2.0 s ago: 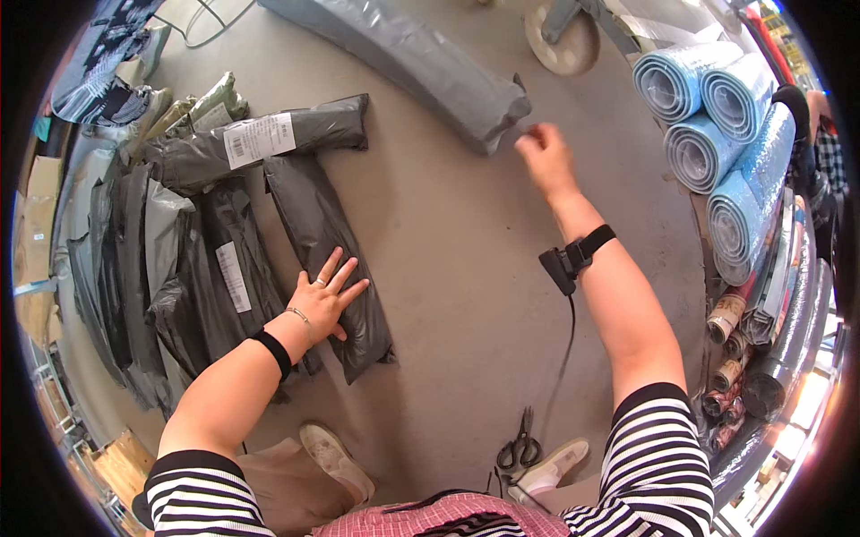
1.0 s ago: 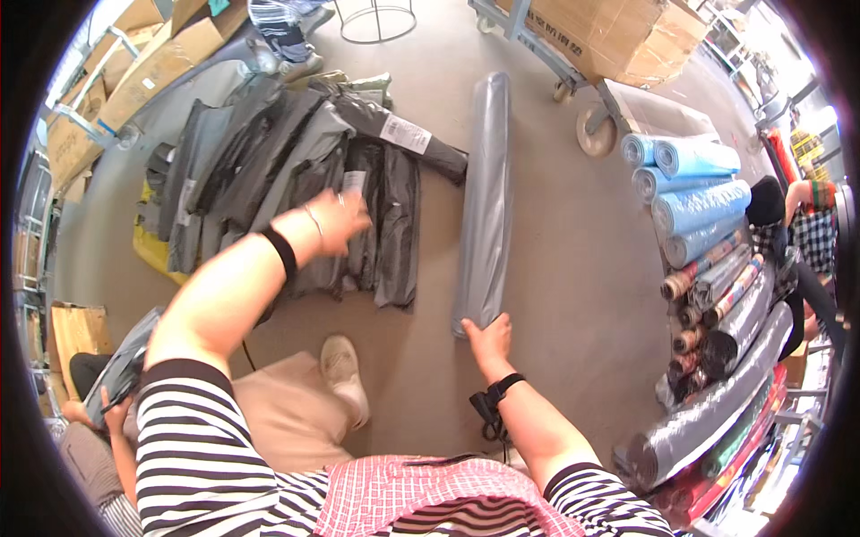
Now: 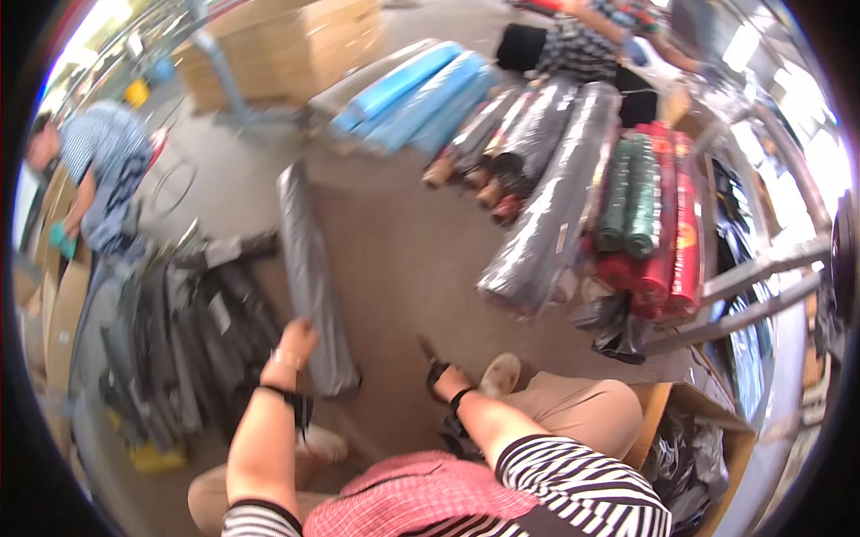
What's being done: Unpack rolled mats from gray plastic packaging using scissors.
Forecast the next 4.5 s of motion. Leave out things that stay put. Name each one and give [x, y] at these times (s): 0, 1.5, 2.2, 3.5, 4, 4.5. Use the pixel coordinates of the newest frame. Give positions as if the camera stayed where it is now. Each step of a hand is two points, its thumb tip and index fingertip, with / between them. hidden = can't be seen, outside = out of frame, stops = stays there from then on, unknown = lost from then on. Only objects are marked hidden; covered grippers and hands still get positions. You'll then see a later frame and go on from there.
gray plastic packaging bag: [312, 275] [312, 273] [331, 289] [340, 290] stops
black scissors: [434, 367] [404, 367] [390, 387] [383, 394] [344, 295] [377, 306]
left hand: [320, 329]/[311, 318] [341, 372]/[329, 370] [357, 385]/[358, 389] [370, 386]/[372, 387] [372, 391]/[374, 395] [367, 389]/[369, 395]
right hand: [440, 372]/[449, 371] [399, 375]/[410, 373] [394, 378]/[409, 392] [375, 389]/[396, 399] [331, 291]/[357, 302] [366, 308]/[391, 314]

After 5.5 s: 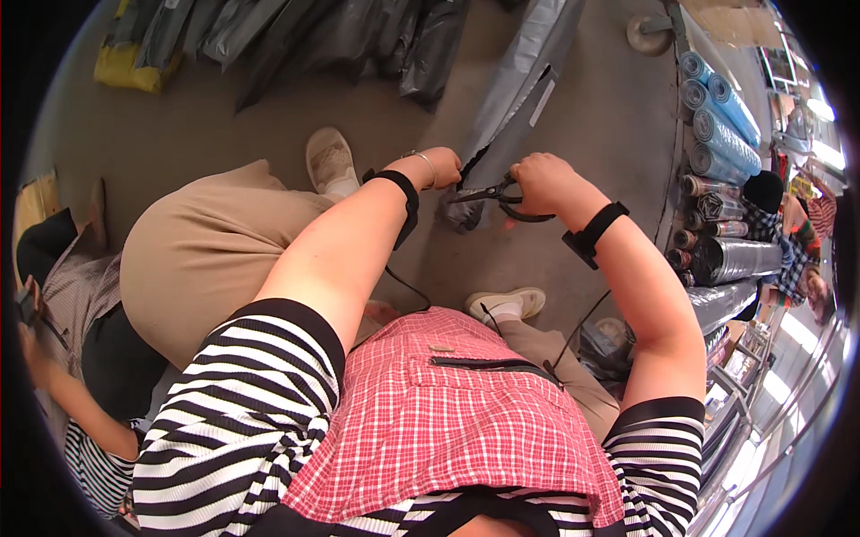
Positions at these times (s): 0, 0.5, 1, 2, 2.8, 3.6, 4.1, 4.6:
gray plastic packaging bag: [517, 94] [519, 91] [517, 110] [506, 128] [519, 121] [623, 153] [777, 418] [787, 402]
black scissors: [500, 196] [488, 210] [494, 240] [522, 232] stops
left hand: [457, 178]/[448, 183] [469, 185]/[465, 185] [458, 173]/[454, 179] [440, 192]/[435, 194] [439, 193]/[429, 182] [581, 161]/[565, 148] unknown
right hand: [511, 222]/[526, 186] [504, 226]/[510, 196] [497, 256]/[506, 244] [487, 208]/[492, 214] [490, 189]/[513, 186] [653, 205]/[626, 191] unknown

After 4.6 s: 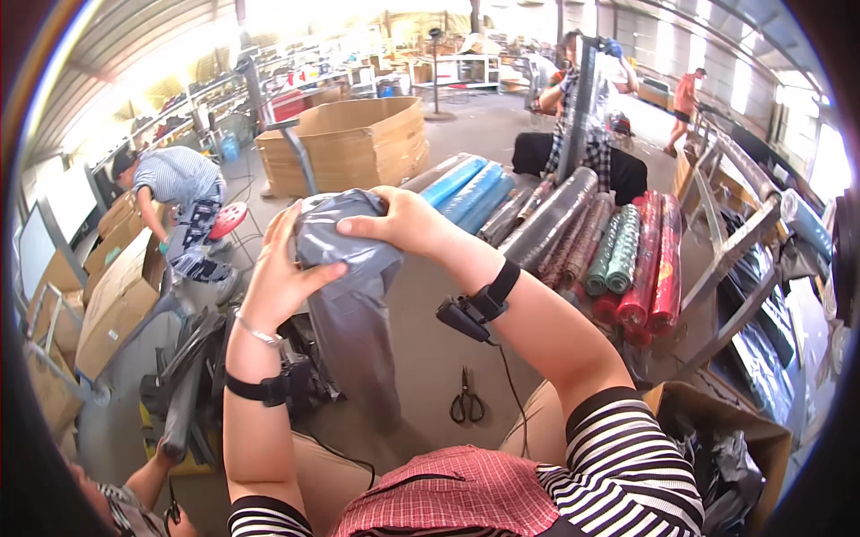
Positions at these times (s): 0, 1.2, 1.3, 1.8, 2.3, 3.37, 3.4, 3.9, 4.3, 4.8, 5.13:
gray plastic packaging bag: [349, 289] [383, 381] [379, 392] [362, 399] [371, 427] [384, 438] [386, 438] [391, 424] [391, 392] [385, 370] [388, 366]
dark gray rolled mat: hidden [343, 274] [339, 264] [324, 275] [340, 298] [353, 309] [353, 308] [349, 261] [388, 194] [484, 249] [499, 250]
left hand: [345, 266]/[304, 202] [401, 419]/[415, 402] [390, 362]/[386, 330] [346, 344]/[315, 293] [363, 389]/[343, 351] [378, 409]/[366, 365] [378, 410]/[367, 366] [377, 388]/[370, 352] [389, 351]/[354, 279] [377, 350]/[358, 346] [329, 344]/[315, 330]
right hand: [343, 228]/[360, 205] [366, 186]/[377, 175] [367, 194]/[376, 175] [331, 337]/[361, 267] [359, 389]/[373, 339] [380, 408]/[383, 364] [381, 410]/[383, 366] [374, 385]/[382, 345] [406, 317]/[414, 271] [531, 254]/[506, 232] [562, 239]/[533, 218]

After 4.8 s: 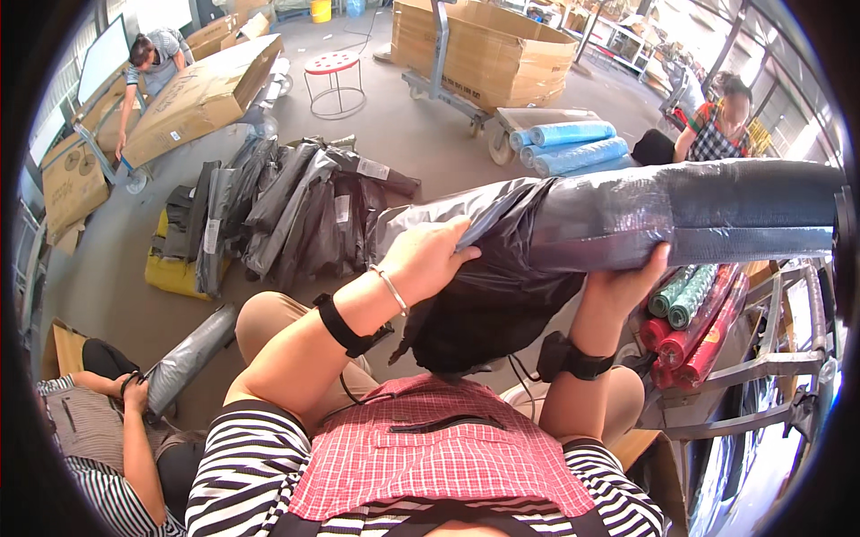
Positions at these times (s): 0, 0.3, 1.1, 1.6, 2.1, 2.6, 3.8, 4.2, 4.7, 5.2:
gray plastic packaging bag: [470, 275] [471, 273] [347, 237] [382, 216] [438, 208] [478, 220] [497, 223] [481, 206] [629, 223] [704, 473]
dark gray rolled mat: [645, 217] [648, 226] [680, 201] [659, 238] [643, 232] stops
left hand: [475, 251]/[454, 238] [423, 220]/[412, 199] [254, 175]/[272, 185] [349, 140]/[362, 142] [378, 145]/[405, 143] [458, 243]/[467, 206] [443, 207]/[454, 195] [455, 224]/[439, 186] [487, 219]/[500, 196] [468, 193]/[475, 199]
right hand: [667, 248]/[650, 213] [694, 253]/[676, 217] [733, 204]/[714, 200] [641, 251]/[641, 254] [470, 274]/[471, 246] [486, 228]/[471, 213] [528, 241]/[536, 216] [438, 280]/[477, 216] [606, 257]/[629, 225] [705, 470]/[711, 469]

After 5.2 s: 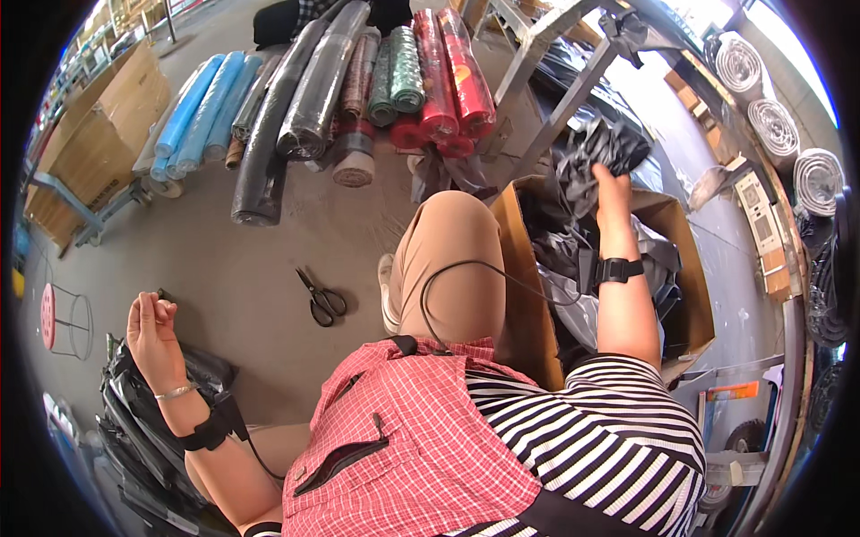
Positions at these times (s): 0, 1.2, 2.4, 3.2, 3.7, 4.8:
left hand: [144, 300]/[152, 295] [163, 308]/[171, 308] [219, 340]/[224, 341] [246, 347]/[247, 343] [248, 354]/[248, 348] [254, 361]/[252, 353]
right hand: [596, 160]/[599, 152] [454, 97]/[445, 86] [228, 258]/[233, 266] [239, 281]/[240, 283] [240, 291]/[238, 289] [246, 302]/[241, 299]

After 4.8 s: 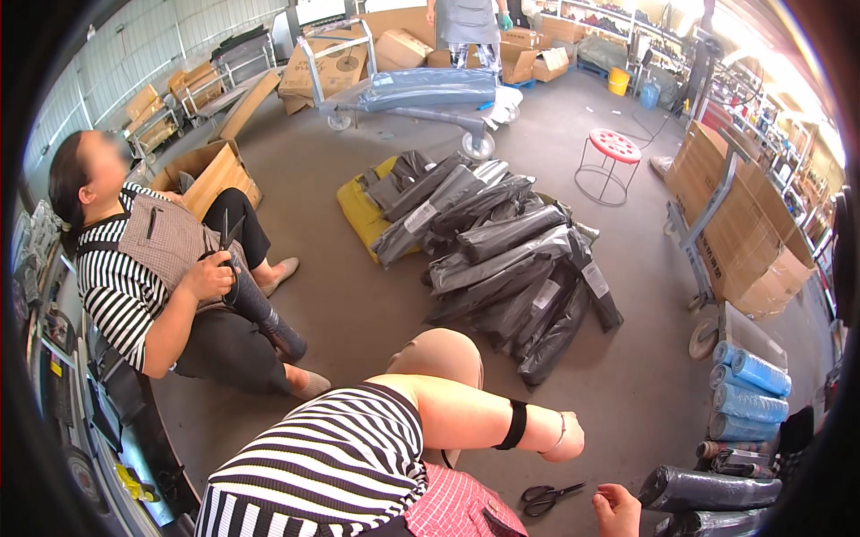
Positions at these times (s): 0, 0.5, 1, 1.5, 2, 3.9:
right hand: [602, 495]/[606, 485] [600, 498]/[605, 487] [598, 500]/[602, 488] [594, 503]/[599, 491] [586, 507]/[594, 496] unknown

